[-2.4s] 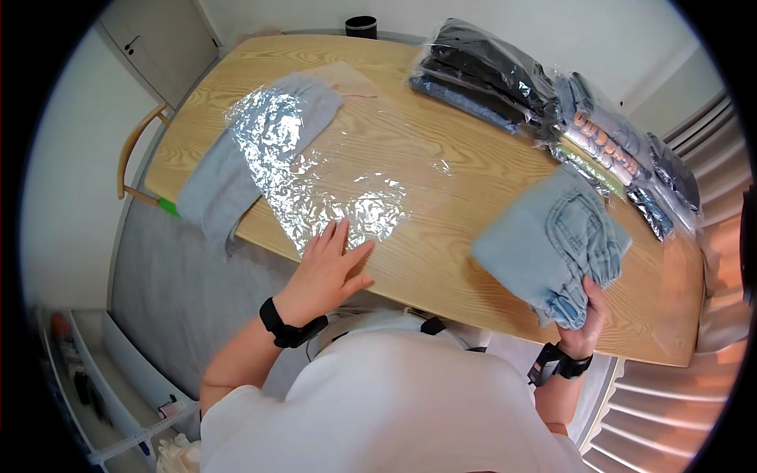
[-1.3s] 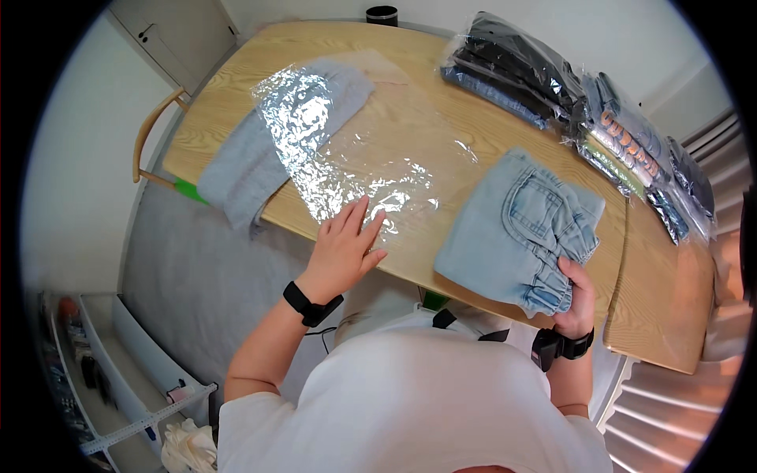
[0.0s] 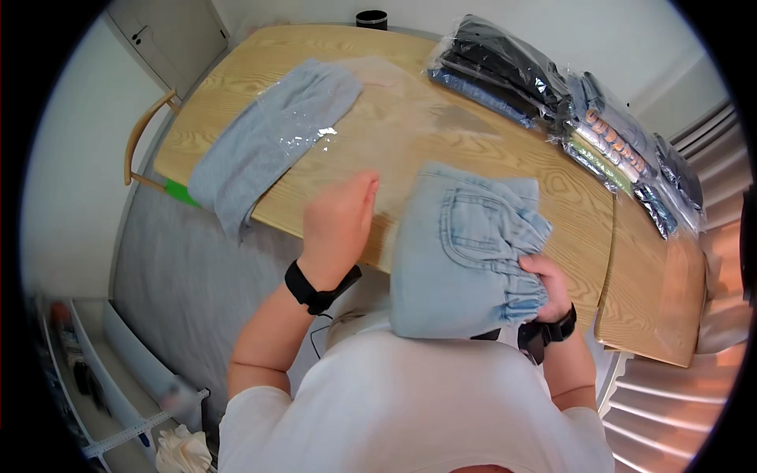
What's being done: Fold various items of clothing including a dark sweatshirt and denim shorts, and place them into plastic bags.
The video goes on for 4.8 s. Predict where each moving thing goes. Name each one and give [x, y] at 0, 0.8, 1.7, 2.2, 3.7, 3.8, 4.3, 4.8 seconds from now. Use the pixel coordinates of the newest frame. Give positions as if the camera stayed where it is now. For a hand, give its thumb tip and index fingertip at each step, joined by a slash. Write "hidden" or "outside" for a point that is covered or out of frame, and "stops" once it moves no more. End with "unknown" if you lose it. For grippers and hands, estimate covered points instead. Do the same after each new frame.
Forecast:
light blue denim shorts: [466, 251] [411, 177] [353, 145] [356, 135] [331, 154] [331, 154] [331, 154] [335, 138]
clear plastic bag: [378, 136] [379, 145] [348, 146] [350, 142] [347, 194] [353, 197] [360, 191] [347, 189]
left hand: [372, 185]/[372, 178] [415, 258]/[433, 236] [354, 248]/[346, 232] [351, 215]/[367, 228] [323, 307]/[328, 314] [306, 278]/[320, 283] [298, 231]/[304, 241] [232, 163]/[235, 173]
right hand: [523, 257]/[495, 243] [445, 197]/[427, 189] [379, 154]/[365, 148] [383, 146]/[364, 139] [383, 259]/[375, 250] [433, 301]/[415, 295] [443, 160]/[443, 168] [467, 110]/[448, 116]

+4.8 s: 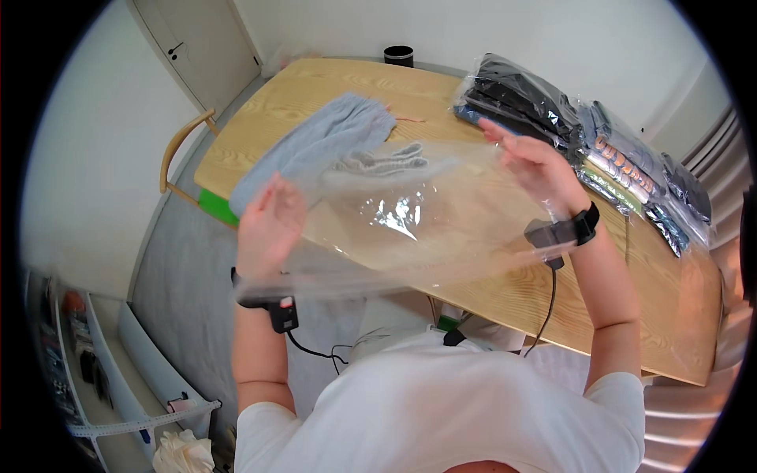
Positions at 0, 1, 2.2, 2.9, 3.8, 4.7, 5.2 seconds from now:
light blue denim shorts: [381, 163] [445, 196] [445, 196] [445, 196] [431, 202] [460, 208] [462, 201]
clear plastic bag: [396, 213] [502, 225] [470, 235] [452, 246] [452, 244] [459, 239] [458, 236]
left hand: [277, 179]/[280, 189] [427, 200]/[407, 181] [400, 245]/[453, 231] [403, 319]/[444, 313] [458, 341]/[483, 321] [385, 233]/[386, 251] [385, 238]/[387, 254]
right hand: [509, 141]/[490, 146] [597, 303]/[588, 298] [581, 273]/[576, 260] [559, 255]/[547, 249] [482, 193]/[473, 191] [483, 222]/[478, 210] [473, 225]/[473, 213]

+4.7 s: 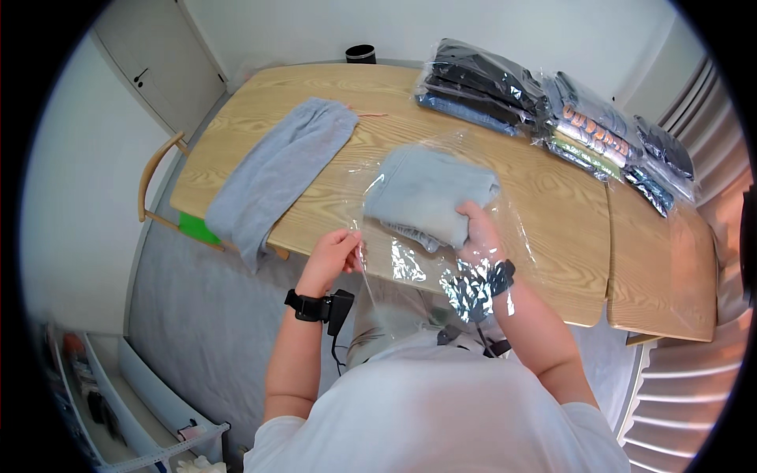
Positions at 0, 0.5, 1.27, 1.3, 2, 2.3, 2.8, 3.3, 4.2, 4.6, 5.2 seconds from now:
light blue denim shorts: [428, 195] [430, 188] [416, 198] [415, 201] [405, 179] [405, 180] [395, 176] [395, 176] [395, 176] [480, 223] [480, 241]
clear plastic bag: [435, 227] [433, 224] [424, 228] [424, 229] [420, 222] [420, 222] [411, 221] [414, 225] [479, 245] [478, 257] [485, 238]
left hand: [357, 231]/[361, 249] [358, 236]/[362, 252] [351, 231]/[355, 249] [350, 231]/[354, 249] [348, 233]/[353, 249] [348, 232]/[352, 249] [329, 235]/[335, 250] [344, 223]/[347, 225] [406, 270]/[432, 253] [404, 261]/[409, 263] [406, 225]/[402, 261]
right hand: [455, 206]/[449, 195] [445, 211]/[444, 199] [452, 219]/[440, 214] [457, 213]/[445, 209] [455, 182]/[449, 176] [455, 176]/[448, 172] [501, 297]/[479, 287] [488, 213]/[486, 219] [547, 287]/[540, 261] [552, 288]/[539, 286] [560, 265]/[548, 294]

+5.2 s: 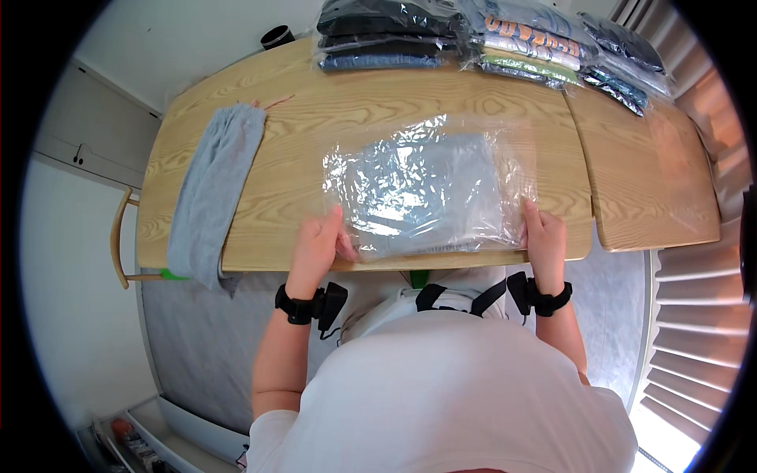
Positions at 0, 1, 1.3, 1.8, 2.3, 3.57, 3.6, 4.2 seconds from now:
left hand: [338, 208]/[347, 246] [424, 232]/[424, 176] [423, 244]/[422, 186] unknown
right hand: [528, 199]/[523, 234] [442, 219]/[437, 184] [440, 233]/[433, 189] [441, 232]/[434, 189] [457, 233]/[444, 190] [502, 261]/[487, 238] [502, 259]/[489, 235] [519, 238]/[511, 221]

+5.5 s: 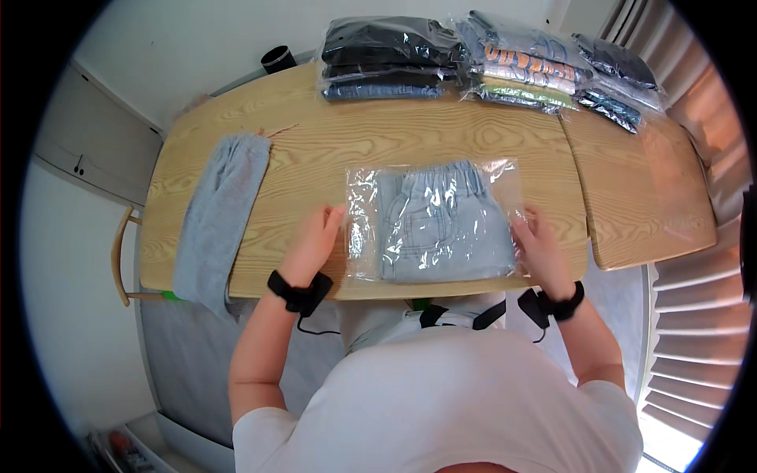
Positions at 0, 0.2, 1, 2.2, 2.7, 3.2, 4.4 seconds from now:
light blue denim shorts: [442, 222] [442, 222] [442, 222] [442, 223] [448, 214] [453, 209] [527, 196]
clear plastic bag: [435, 222] [435, 222] [435, 222] [436, 222] [443, 213] [450, 209] [521, 201]
left hand: [347, 210]/[344, 218] [398, 233]/[393, 194] [422, 268]/[438, 216] [366, 231]/[356, 231] [371, 220]/[369, 225] [370, 209]/[376, 210] [353, 245]/[357, 265]
right hand: [513, 223]/[514, 212] [488, 254]/[494, 215] [454, 265]/[451, 225] [508, 252]/[518, 245] [531, 229]/[531, 231] [530, 241]/[522, 236] [557, 208]/[539, 195]

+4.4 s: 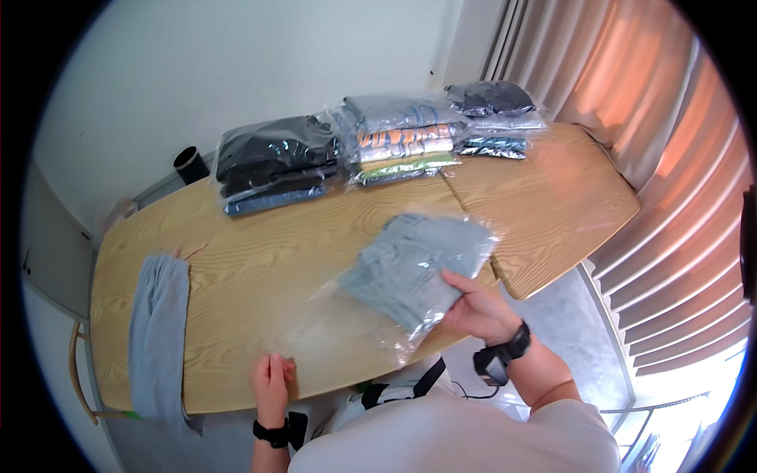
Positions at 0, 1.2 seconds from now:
light blue denim shorts: [416, 267] [487, 93]
clear plastic bag: [412, 274] [487, 93]
left hand: [275, 353]/[285, 369] [283, 367]/[284, 382]
right hand: [447, 269]/[428, 262] [499, 97]/[496, 108]

